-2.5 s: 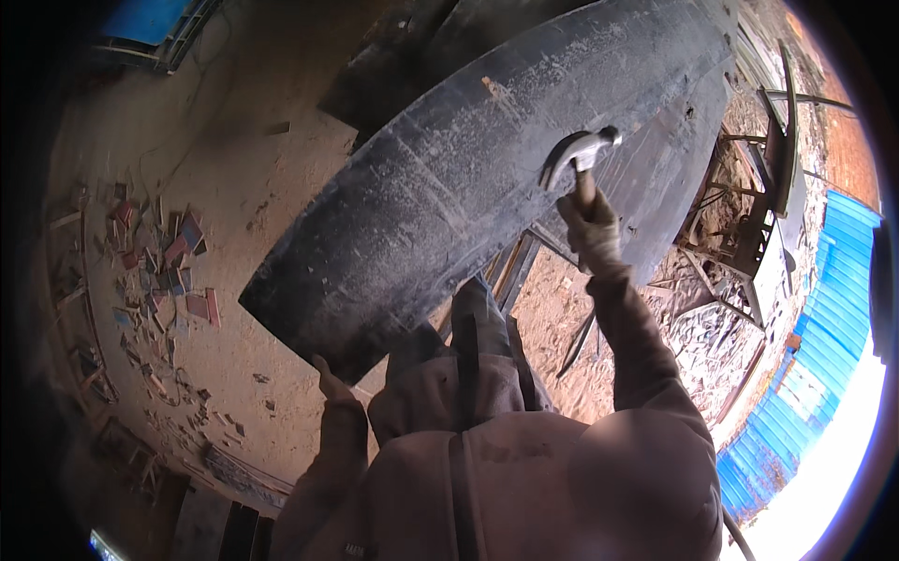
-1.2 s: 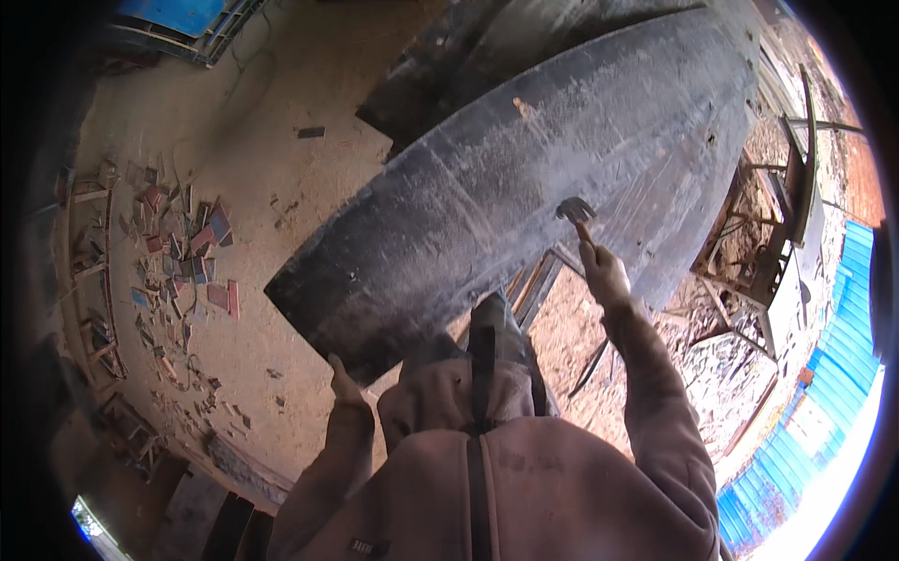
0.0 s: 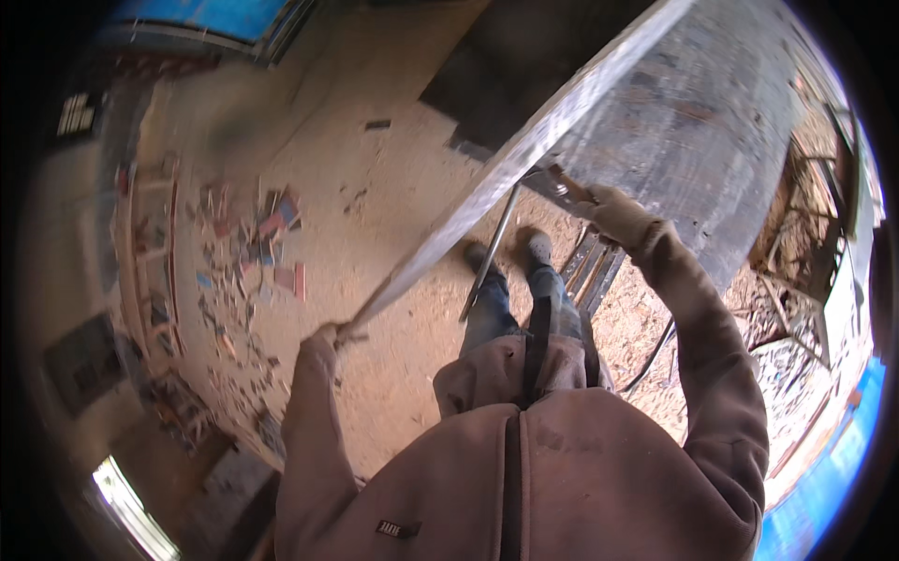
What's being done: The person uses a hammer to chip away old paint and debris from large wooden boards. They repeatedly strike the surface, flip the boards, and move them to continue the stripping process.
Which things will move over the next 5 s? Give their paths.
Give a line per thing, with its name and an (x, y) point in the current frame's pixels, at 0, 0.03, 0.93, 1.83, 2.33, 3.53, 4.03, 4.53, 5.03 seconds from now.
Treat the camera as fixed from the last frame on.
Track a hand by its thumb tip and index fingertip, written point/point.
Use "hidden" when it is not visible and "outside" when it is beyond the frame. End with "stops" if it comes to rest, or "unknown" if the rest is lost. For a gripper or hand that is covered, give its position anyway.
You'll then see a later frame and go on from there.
claw hammer with wooden handle: (573, 188) (570, 189) (478, 274) (381, 293) (418, 330) (545, 276) (593, 198) (593, 191) (611, 173)
long narrow dark wooden board: (523, 151) (514, 159) (535, 193) (515, 187) (546, 202) (530, 148) hidden hidden hidden
left hand: (351, 329)/(354, 335) (346, 323)/(349, 329) (404, 275)/(409, 277) (394, 277)/(405, 276) (380, 275)/(387, 278) (381, 343)/(403, 341) unknown
right hand: (576, 205)/(575, 204) (575, 206)/(571, 199) (489, 280)/(492, 273) (359, 322)/(373, 319) (389, 370)/(409, 368) (540, 301)/(535, 310) (600, 198)/(600, 214) (599, 197)/(594, 224) (617, 191)/(604, 215)

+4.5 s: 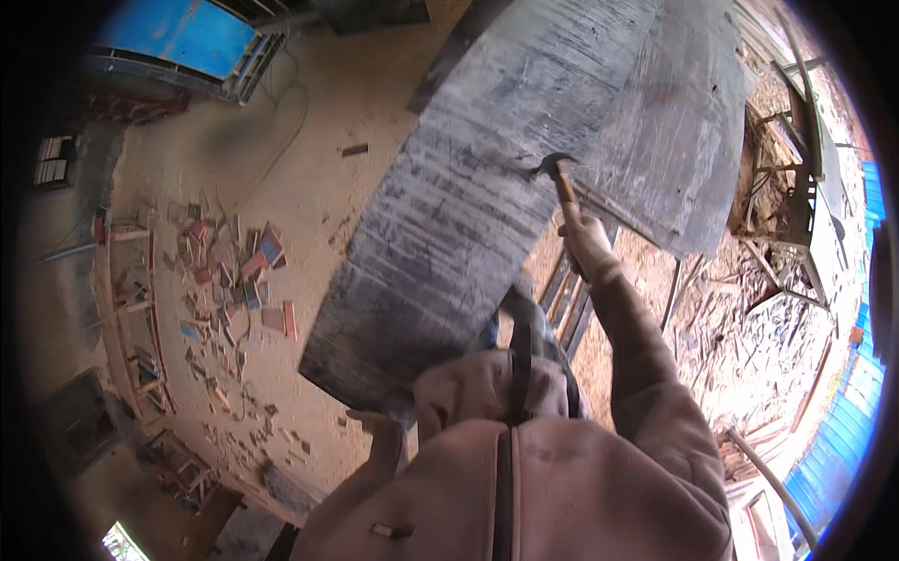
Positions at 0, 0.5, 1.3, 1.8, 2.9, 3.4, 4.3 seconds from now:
claw hammer with wooden handle: (565, 194) (580, 172) (564, 186) (586, 159) (561, 170) (589, 156) (546, 211)
right hand: (571, 200)/(570, 227) (588, 190)/(578, 216) (573, 195)/(573, 222) (586, 191)/(582, 213) (555, 198)/(569, 199) (572, 190)/(578, 194) (537, 197)/(525, 203)

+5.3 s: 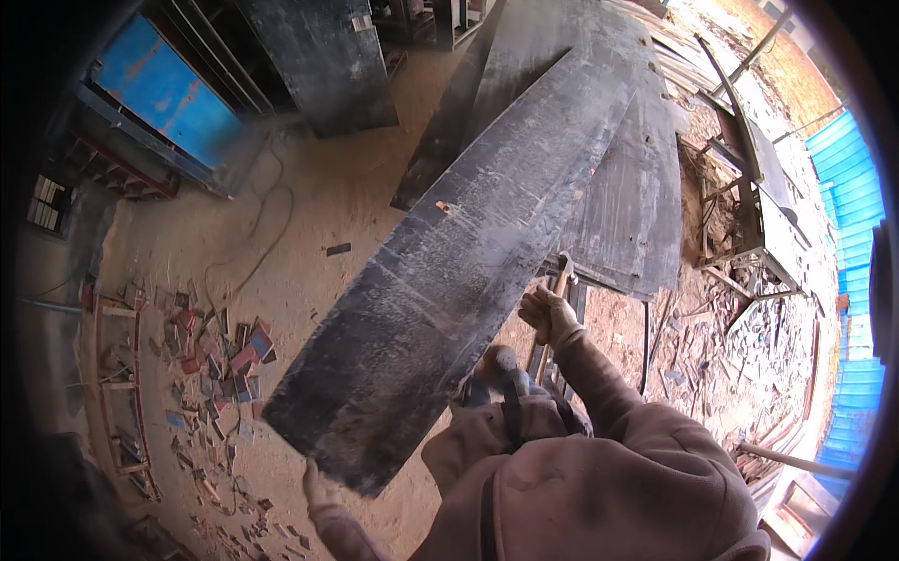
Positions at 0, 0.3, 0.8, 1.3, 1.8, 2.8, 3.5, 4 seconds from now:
claw hammer with wooden handle: (559, 286) (581, 313) (635, 255) (546, 211) (588, 216) (494, 165) (515, 139) (553, 165)
long narrow dark wooden board: (478, 245) (486, 246) (498, 227) (514, 203) (517, 207) (501, 230) (495, 196) (527, 180)
left hand: (307, 457)/(324, 447) (335, 433)/(350, 439) (388, 372)/(398, 375) (474, 309)/(492, 312) (475, 314)/(486, 312) (491, 312)/(499, 311) (469, 259)/(461, 268) (423, 226)/(410, 251)
right hand: (540, 284)/(530, 293) (568, 318)/(574, 335) (631, 265)/(630, 278) (561, 212)/(566, 206) (591, 209)/(589, 204) (507, 163)/(512, 157) (513, 158)/(520, 163) (562, 173)/(564, 175)

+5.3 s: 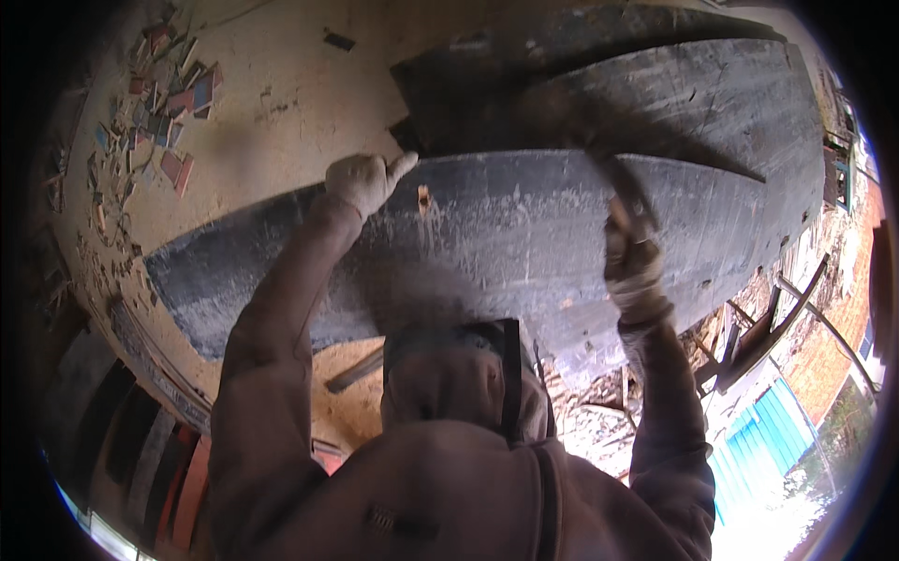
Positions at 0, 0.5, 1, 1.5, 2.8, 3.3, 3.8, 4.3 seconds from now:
claw hammer with wooden handle: (624, 203) (599, 207) (596, 211) (680, 257) (635, 305) (648, 304) (623, 291) (612, 282)
long narrow dark wooden board: (506, 238) (509, 239) (504, 223) (478, 209) (602, 219) (603, 212) (608, 203) (627, 189)
left hand: (411, 161)/(374, 184) (410, 159)/(374, 181) (418, 164)/(408, 167) (442, 118)/(400, 130) (440, 97)/(395, 101) (446, 91)/(400, 98) (435, 105)/(403, 105) (442, 117)/(396, 92)
right hand: (607, 214)/(617, 220) (596, 232)/(604, 213) (590, 228)/(596, 204) (669, 280)/(657, 270) (633, 324)/(642, 320) (635, 313)/(644, 305) (614, 279)/(611, 272) (606, 269)/(602, 261)

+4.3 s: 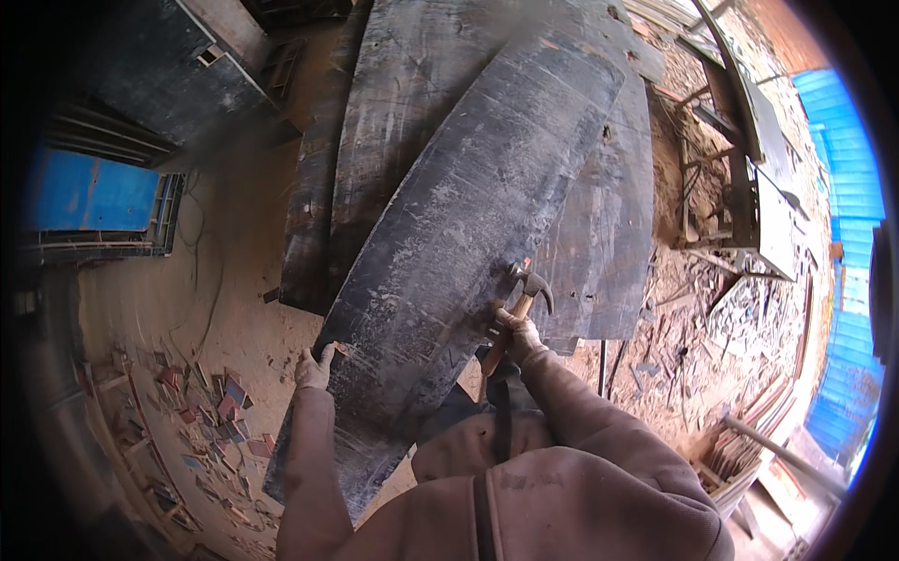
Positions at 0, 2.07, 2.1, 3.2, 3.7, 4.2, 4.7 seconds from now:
claw hammer with wooden handle: (520, 309) (462, 288) (462, 293) (412, 272) (410, 301) (546, 235) (543, 149)
long narrow dark wooden board: (442, 259) (336, 232) (339, 230) (382, 198) (374, 178) (391, 148) (436, 148)
left hand: (329, 344)/(308, 349) (312, 257)/(308, 248) (311, 258)/(306, 248) (306, 268)/(294, 254) (291, 241)/(279, 225) (288, 197)/(265, 196) (367, 173)/(338, 157)
right hand: (500, 310)/(500, 305) (460, 308)/(468, 306) (459, 310)/(467, 310) (402, 301)/(398, 287) (420, 331)/(419, 310) (530, 252)/(540, 242) (587, 104)/(580, 129)

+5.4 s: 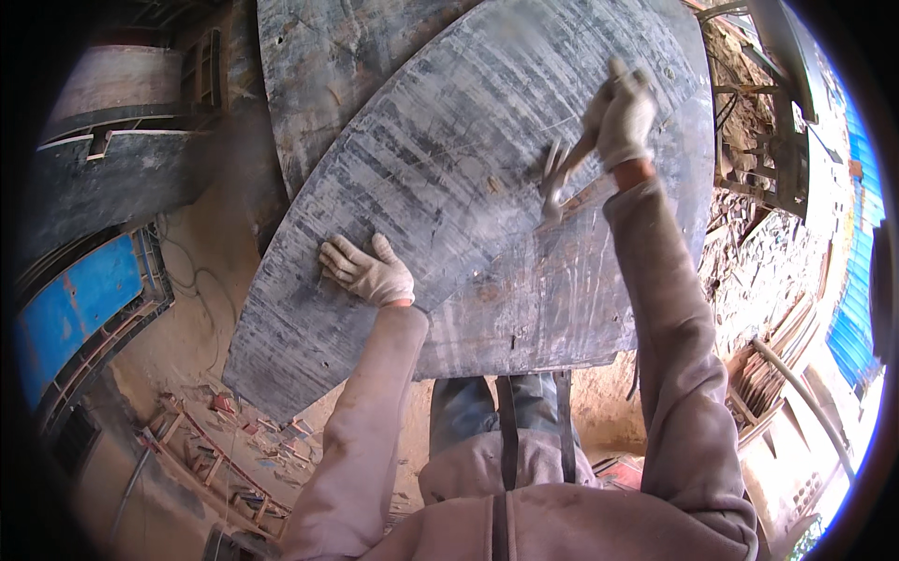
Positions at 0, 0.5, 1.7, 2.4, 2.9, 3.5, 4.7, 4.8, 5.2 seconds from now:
claw hammer with wooden handle: (573, 157) (563, 186) (492, 386) (603, 342) (572, 345) (567, 298) (605, 360) (624, 397) (687, 450)
long narrow dark wooden board: (435, 189) (436, 191) (440, 207) (457, 171) (480, 146) (466, 163) (603, 253) (593, 250) (561, 219)
left hand: (378, 234)/(332, 236) (378, 234)/(331, 237) (385, 237)/(341, 235) (367, 207)/(306, 178) (368, 176)/(329, 134) (365, 169)/(335, 122) (590, 348)/(632, 315) (573, 349)/(610, 325) (584, 306)/(607, 281)
right hand: (619, 53)/(620, 82) (580, 90)/(586, 122) (519, 323)/(524, 345) (611, 366)/(616, 349) (566, 372)/(561, 369) (538, 323)/(531, 327) (588, 359)/(577, 363) (613, 392)/(604, 398) (670, 445)/(661, 447)

